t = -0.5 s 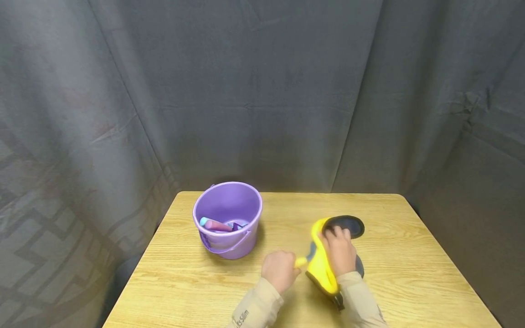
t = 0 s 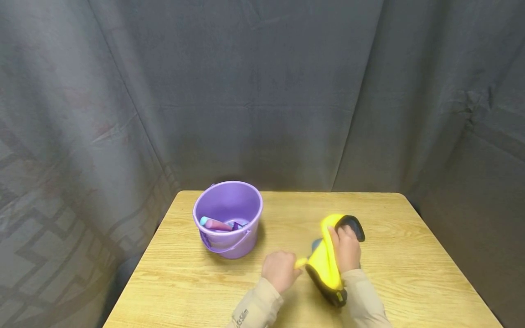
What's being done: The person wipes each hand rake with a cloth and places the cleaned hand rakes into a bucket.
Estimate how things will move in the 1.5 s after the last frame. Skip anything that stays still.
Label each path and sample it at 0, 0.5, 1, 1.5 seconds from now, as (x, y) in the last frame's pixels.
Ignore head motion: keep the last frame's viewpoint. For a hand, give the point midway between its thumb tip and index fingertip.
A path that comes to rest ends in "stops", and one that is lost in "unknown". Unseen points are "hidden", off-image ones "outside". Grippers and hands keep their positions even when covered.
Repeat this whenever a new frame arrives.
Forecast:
yellow and gray cloth: (329, 255) (340, 256) (345, 252) (339, 247)
blue hand rake with yellow handle: (305, 261) (303, 264) (291, 253) (286, 245)
left hand: (300, 275) (296, 278) (284, 270) (280, 263)
right hand: (337, 235) (361, 235) (369, 237) (361, 235)

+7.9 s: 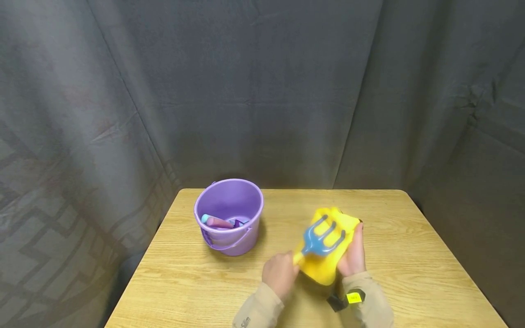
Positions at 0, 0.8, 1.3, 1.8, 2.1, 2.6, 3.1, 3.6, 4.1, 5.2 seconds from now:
yellow and gray cloth: (331, 244) (335, 244) (326, 252) (320, 253) (317, 254) (329, 243) (332, 236) (334, 238) (335, 246) (351, 239)
blue hand rake with yellow handle: (305, 251) (302, 251) (301, 242) (309, 242) (311, 244) (310, 254) (311, 258) (310, 257) (298, 247) (243, 205)
left hand: (299, 270) (296, 268) (295, 261) (303, 259) (304, 262) (305, 272) (306, 277) (303, 275) (291, 265) (238, 222)

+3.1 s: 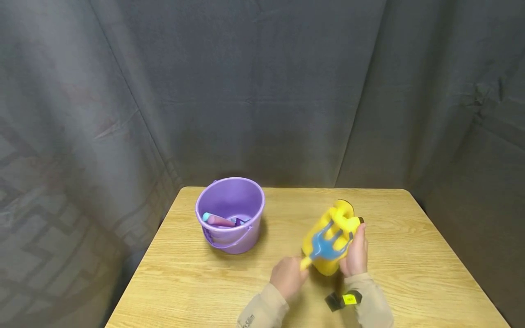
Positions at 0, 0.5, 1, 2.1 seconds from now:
yellow and gray cloth: (334, 235) (335, 237) (337, 246) (353, 239)
blue hand rake with yellow handle: (313, 257) (311, 256) (299, 246) (244, 204)
left hand: (307, 276) (304, 275) (291, 265) (239, 221)
right hand: (361, 220) (362, 220) (368, 221) (374, 223)

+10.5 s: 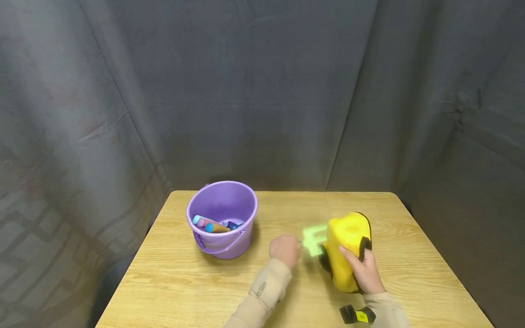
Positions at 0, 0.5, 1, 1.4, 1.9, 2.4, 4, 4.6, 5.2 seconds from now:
yellow and gray cloth: (346, 245) (329, 238) (326, 239) (327, 240) (340, 239) (335, 247) (366, 231) (329, 236) (317, 237)
green hand rake with wooden handle: (302, 243) (301, 244) (301, 245) (301, 246) (302, 247) (303, 245) (286, 235) (291, 239) (294, 241)
left hand: (297, 253) (296, 253) (296, 255) (300, 256) (299, 257) (300, 255) (284, 244) (288, 247) (289, 249)
right hand: (346, 253) (322, 260) (315, 260) (320, 259) (333, 250) (342, 237) (377, 220) (326, 256) (310, 257)

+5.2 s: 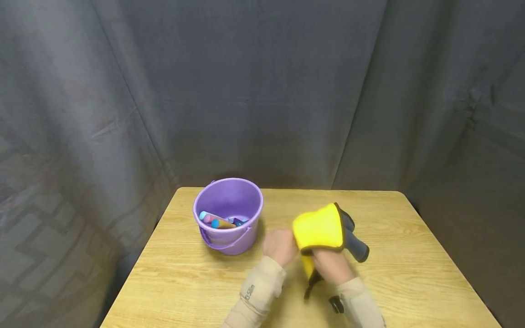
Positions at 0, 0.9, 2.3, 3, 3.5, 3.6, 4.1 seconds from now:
yellow and gray cloth: (322, 235) (329, 236) (344, 251) (359, 243) (347, 239) (341, 244) (328, 248)
green hand rake with wooden handle: (299, 239) (303, 241) (302, 245) (299, 243) (302, 247) stops
left hand: (294, 247) (298, 248) (298, 253) (296, 254) (296, 256) stops
right hand: (315, 255) (323, 247) (357, 238) (372, 240) (355, 235) (348, 239) (325, 252)

